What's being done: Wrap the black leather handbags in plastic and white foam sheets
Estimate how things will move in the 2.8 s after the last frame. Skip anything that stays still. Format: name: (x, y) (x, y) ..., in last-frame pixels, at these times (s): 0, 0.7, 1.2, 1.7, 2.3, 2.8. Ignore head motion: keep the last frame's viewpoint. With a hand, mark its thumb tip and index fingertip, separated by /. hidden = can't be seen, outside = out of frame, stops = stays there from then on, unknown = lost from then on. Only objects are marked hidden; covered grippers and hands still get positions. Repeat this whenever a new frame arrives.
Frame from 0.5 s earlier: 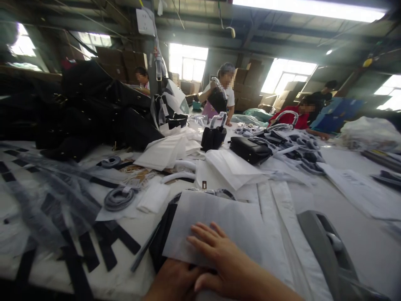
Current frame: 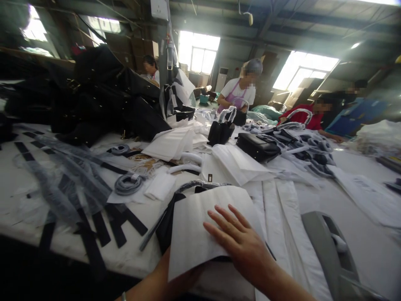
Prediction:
left hand: (201, 265)/(212, 249) (198, 272)/(211, 258) (207, 230)/(214, 214) (204, 232)/(211, 229) stops
right hand: (224, 238)/(204, 226) (202, 255)/(192, 234) (204, 264)/(197, 234) (219, 234)/(212, 231) stops

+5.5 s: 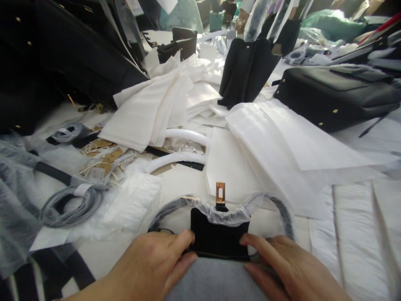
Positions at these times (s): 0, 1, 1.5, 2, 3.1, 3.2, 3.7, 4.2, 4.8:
black leather handbag: (218, 280) (219, 278) (219, 284) outside outside outside outside outside outside
large white foam sheet: (216, 283) (219, 279) (220, 283) outside outside outside outside stops
right hand: (252, 266)/(243, 243) (248, 258)/(248, 266) (253, 261)/(246, 266) (250, 259)/(249, 262) (205, 288)/(199, 244) (207, 287)/(196, 249) outside outside outside

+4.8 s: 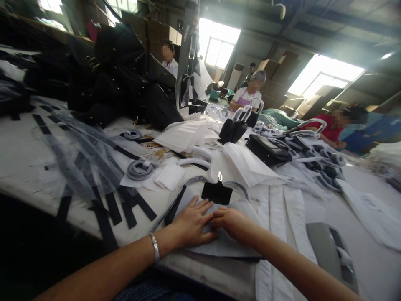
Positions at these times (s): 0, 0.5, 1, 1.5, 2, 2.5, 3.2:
left hand: (218, 238)/(218, 212) (216, 237)/(218, 212) (218, 238)/(219, 213) (218, 238)/(220, 216) (217, 236)/(220, 219) (215, 240)/(226, 238) (218, 267)/(226, 241)
right hand: (216, 228)/(210, 233) (214, 226)/(213, 225) (222, 185)/(222, 180) (226, 223)/(217, 218) (226, 230)/(215, 220) (226, 232)/(216, 222) (222, 227)/(215, 224)

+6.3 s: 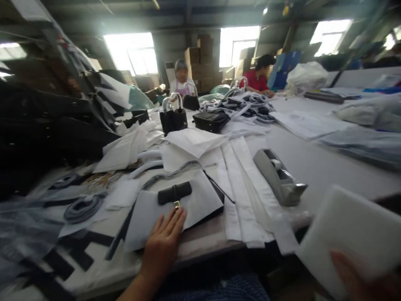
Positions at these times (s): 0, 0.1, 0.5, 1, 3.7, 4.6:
small folded white foam pad: hidden (241, 207) (172, 206) (173, 209) (174, 205) (176, 203)
long white foam strip: hidden hidden hidden hidden (282, 159) (168, 233)
left hand: (177, 228)/(187, 212) (176, 229)/(186, 216) (174, 228)/(183, 217) (171, 233)/(178, 224) (162, 221)/(181, 204) (171, 230)/(180, 204)

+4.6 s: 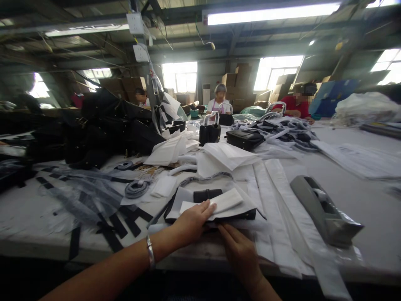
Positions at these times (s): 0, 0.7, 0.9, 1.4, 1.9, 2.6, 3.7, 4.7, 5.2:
black leather handbag: (210, 207) (208, 210) (209, 207) (208, 209) (206, 208) (207, 205) (205, 206) (208, 193) (207, 190)
large white foam sheet: (210, 206) (206, 211) (208, 208) (208, 209) (203, 208) (197, 202) (194, 201) (196, 187) (194, 183)
small folded white foam pad: (212, 203) (209, 207) (210, 206) (209, 205) (206, 202) (202, 197) (199, 196) (205, 178) (203, 177)
long white foam strip: (204, 227) (197, 233) (196, 233) (198, 233) (199, 230) (204, 218) (203, 216) (202, 202) (203, 200)
translucent plastic strip: (258, 213) (258, 213) (258, 213) (258, 213) (258, 213) (258, 213) (260, 217) (254, 232) (254, 226)
left hand: (205, 227)/(215, 205) (202, 225)/(221, 211) (209, 221)/(222, 211) (211, 222)/(222, 211) (207, 218)/(218, 206) (200, 213)/(212, 200) (194, 214)/(208, 196) (196, 202)/(199, 182) (193, 202)/(196, 181)
right hand: (227, 236)/(215, 227) (240, 222)/(229, 213) (239, 218)/(229, 209) (234, 237)/(230, 239) (223, 238)/(223, 227) (256, 230)/(251, 218) (267, 202)/(263, 206) (229, 208)/(228, 196) (254, 191)/(246, 185)

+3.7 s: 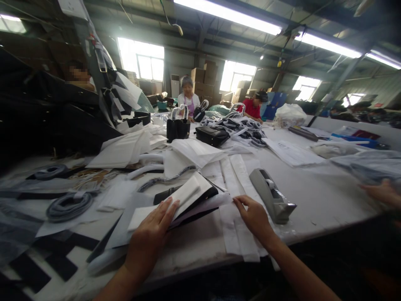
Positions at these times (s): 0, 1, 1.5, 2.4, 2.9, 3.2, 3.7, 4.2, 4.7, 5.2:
black leather handbag: (174, 213) (177, 198) (177, 194) (177, 196) (171, 212) (164, 220) stops
large white foam sheet: (160, 211) (163, 192) (161, 188) (162, 190) (169, 215) (162, 224) stops
small folded white foam pad: (166, 203) (174, 181) (171, 180) (173, 179) (171, 212) (167, 216) (162, 226) stops
long white foam strip: (172, 224) (170, 207) (172, 205) (168, 207) (158, 239) (142, 251) stops
translucent plastic strip: (229, 216) (224, 231) (224, 223) (191, 233) (179, 251) (187, 187) (183, 187) (186, 190) (191, 206) (190, 207)
left hand: (160, 225)/(178, 202) (163, 211)/(166, 187) (159, 211)/(163, 186) (156, 213)/(163, 187) (167, 229)/(183, 216) (164, 234)/(180, 221) (160, 245)/(175, 231) (160, 243)/(175, 230) (160, 246)/(177, 231) (173, 243)/(186, 228)
right hand: (235, 199)/(232, 203) (200, 210)/(199, 197) (223, 187)/(216, 183) (181, 227)/(175, 212) unknown

